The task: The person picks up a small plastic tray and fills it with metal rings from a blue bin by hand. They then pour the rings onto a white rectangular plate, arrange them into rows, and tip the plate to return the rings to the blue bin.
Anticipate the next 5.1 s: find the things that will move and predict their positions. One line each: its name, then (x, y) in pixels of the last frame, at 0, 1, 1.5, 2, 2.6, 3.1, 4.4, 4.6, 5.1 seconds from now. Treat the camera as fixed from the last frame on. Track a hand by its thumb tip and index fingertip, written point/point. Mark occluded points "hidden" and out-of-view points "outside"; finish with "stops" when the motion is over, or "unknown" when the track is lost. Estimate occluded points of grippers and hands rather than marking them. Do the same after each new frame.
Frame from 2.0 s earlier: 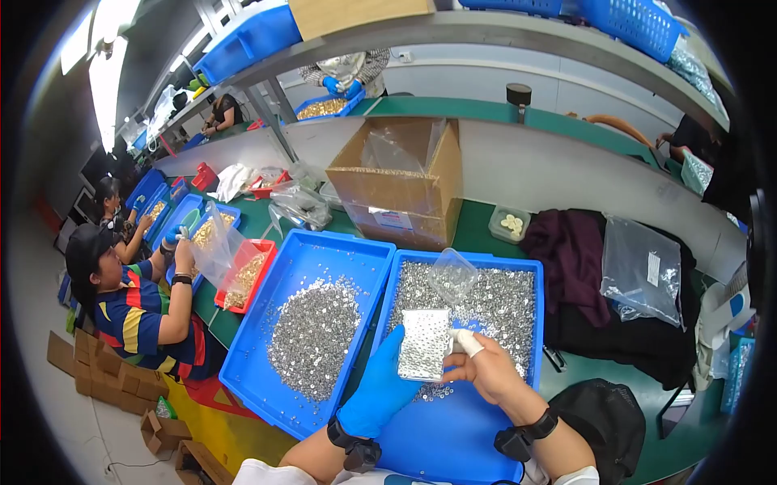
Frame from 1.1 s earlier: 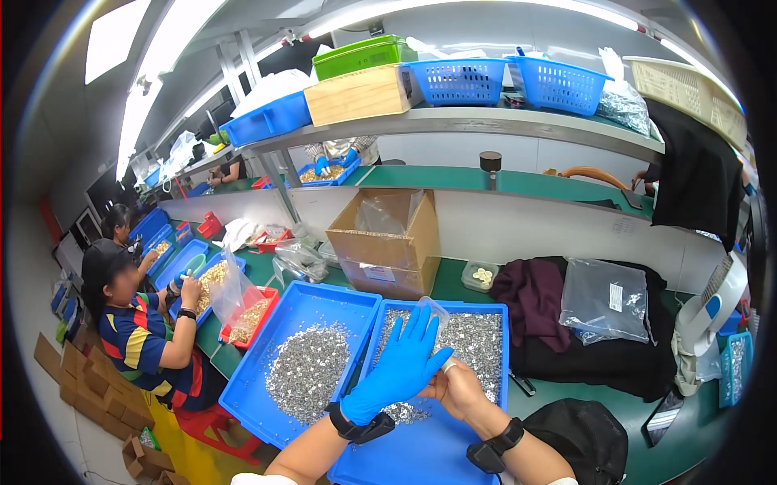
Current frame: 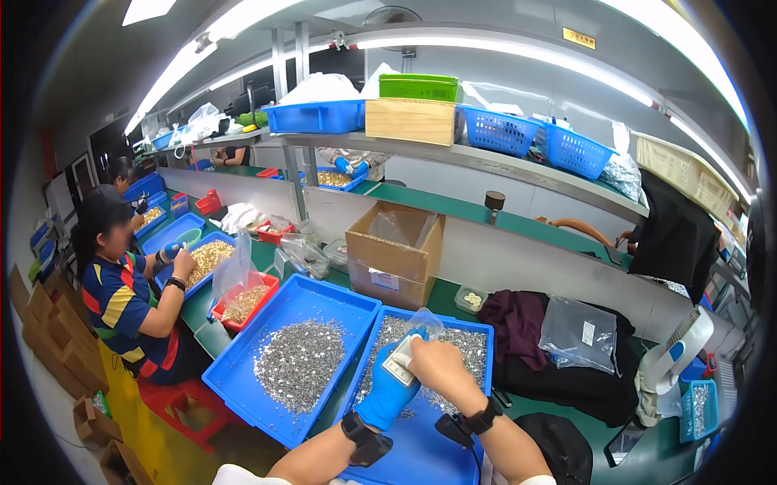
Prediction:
white rectangular plastic plate: (404, 359) (377, 384) (379, 390) (478, 302) (481, 300) (478, 300) (478, 300) (474, 299) (464, 300)
batch of small metal rings: hidden hidden hidden (381, 387) hidden hidden (377, 387) (375, 386) (299, 356)
left hand: (407, 350)/(420, 336) (396, 395)/(402, 377) (404, 400)/(411, 380) (374, 365)/(403, 356) unknown
right hand: (413, 357)/(420, 352) (391, 401)/(379, 350) (398, 405)/(381, 355) (487, 328)/(463, 292) (493, 323)/(469, 293) (490, 322)/(467, 293) (489, 322)/(468, 294) (487, 320)/(466, 293) (477, 317)/(458, 296)

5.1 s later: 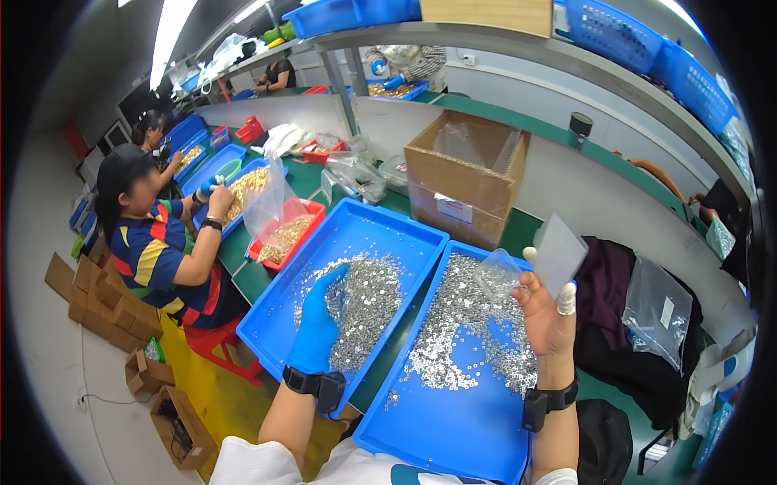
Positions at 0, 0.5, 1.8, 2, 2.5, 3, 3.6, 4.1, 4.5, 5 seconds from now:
white rectangular plastic plate: (557, 255) (501, 274) (485, 310) (485, 313) (480, 316) (479, 319) (475, 319) (501, 298) (496, 299) (466, 325)
left hand: (325, 280)/(342, 264) (391, 284)/(417, 274) (429, 294)/(428, 291) (420, 300)/(420, 297) (419, 300)/(425, 292) (421, 298)/(424, 294) (377, 291)/(377, 285) (415, 248)/(448, 237) (416, 250)/(445, 237) (400, 236)/(421, 224)
right hand: (573, 286)/(547, 246) (511, 305)/(526, 250) (499, 311)/(498, 299) (497, 314)/(496, 301) (494, 319)/(494, 305) (492, 320)/(491, 307) (490, 319)/(487, 309) (515, 306)/(513, 290) (510, 310)/(510, 289) (477, 346)/(483, 305)

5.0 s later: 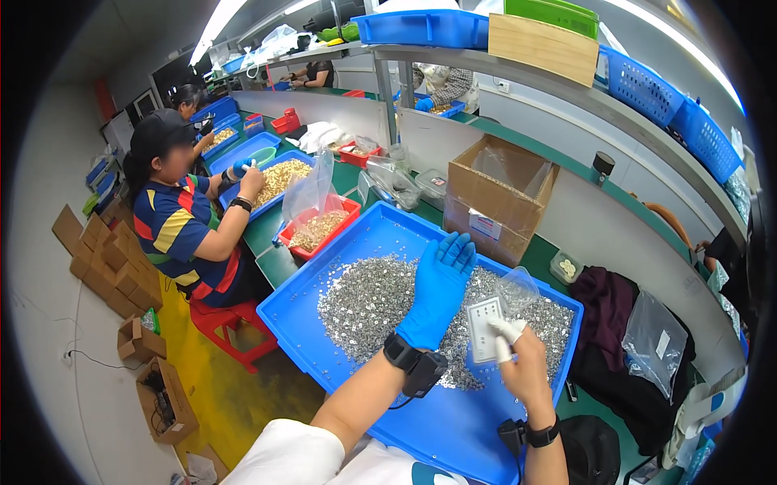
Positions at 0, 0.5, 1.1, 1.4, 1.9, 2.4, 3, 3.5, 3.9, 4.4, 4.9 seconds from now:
white rectangular plastic plate: (487, 329) (490, 307) (480, 315) (478, 315) (504, 294) (524, 299) (554, 269) (547, 267) (530, 277) (502, 378) (503, 401)
left hand: (436, 242)/(457, 234) (456, 224)/(474, 216) (466, 213)/(480, 210) (465, 215)/(476, 213) (464, 263)/(477, 263) (489, 303)/(499, 306) (532, 406)/(540, 399) (527, 409)/(537, 405) (510, 398)/(518, 392) (453, 354)/(468, 333) (433, 358)/(433, 356)
right hand: (494, 349)/(505, 312) (456, 370)/(474, 326) (448, 374)/(468, 336) (451, 374)/(467, 333) (489, 326)/(507, 302) (519, 312)/(525, 299) (548, 280)/(555, 270) (540, 283)/(548, 268) (537, 289)/(535, 279) (514, 375)/(520, 348) (510, 406)/(525, 377)

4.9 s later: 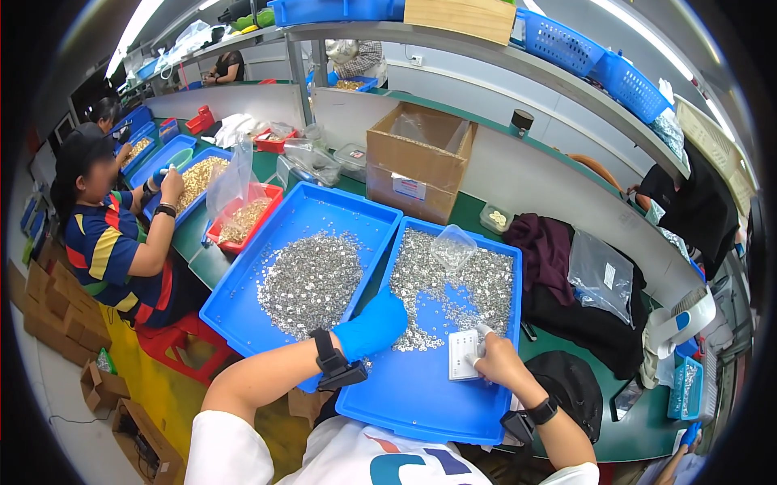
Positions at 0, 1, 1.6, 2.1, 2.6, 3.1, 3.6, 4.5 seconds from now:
white rectangular plastic plate: (465, 354) (444, 315) (460, 348) (468, 329) (442, 290) (428, 295) (426, 314) (432, 293)
left hand: (384, 326)/(383, 324) (397, 316)/(401, 312) (391, 309)/(391, 304) (407, 306)/(406, 305) (411, 295)/(413, 293) (412, 293)/(415, 288) (409, 305)/(409, 303) (412, 265)/(421, 261)
right hand: (473, 356)/(480, 326) (454, 316)/(451, 298) (467, 361)/(467, 352) (469, 338)/(474, 327) (446, 297)/(450, 286) (438, 302)/(439, 294) (435, 321)/(438, 313) (445, 300)/(437, 294)

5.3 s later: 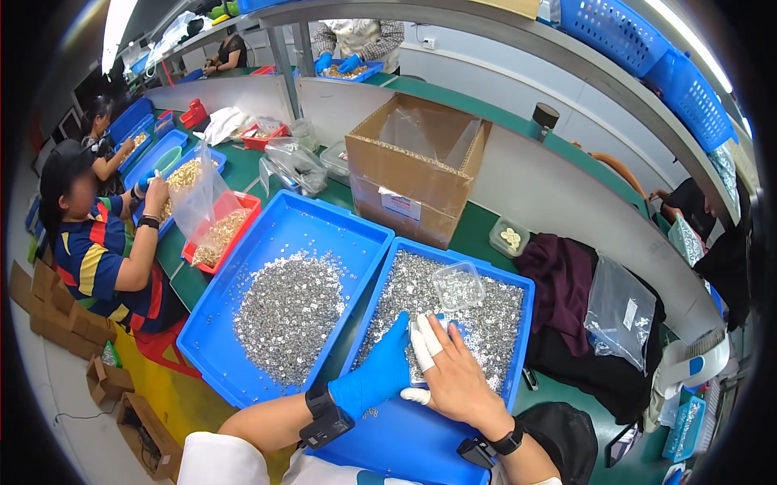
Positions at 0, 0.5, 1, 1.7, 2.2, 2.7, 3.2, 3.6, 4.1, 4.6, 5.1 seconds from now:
batch of small metal rings: hidden hidden hidden (424, 354) (416, 354) (415, 355) (416, 364) (423, 348) (420, 351) (415, 344) (412, 342)
left hand: (408, 317)/(439, 321) (404, 316)/(440, 318) (397, 314)/(441, 313) (419, 331)/(442, 325) (411, 322)/(437, 319) (396, 313)/(433, 318) (397, 316)/(434, 322) (397, 316)/(440, 320) (395, 312)/(434, 315) (387, 307)/(427, 306) (388, 306)/(428, 305)
right hand: (404, 393)/(419, 331) (396, 397)/(418, 333) (388, 396)/(411, 331) (425, 372)/(442, 319) (414, 385)/(429, 328) (410, 391)/(424, 334) (406, 397)/(418, 338) (404, 402)/(411, 345) (411, 394)/(425, 331) (414, 383)/(431, 326) unknown

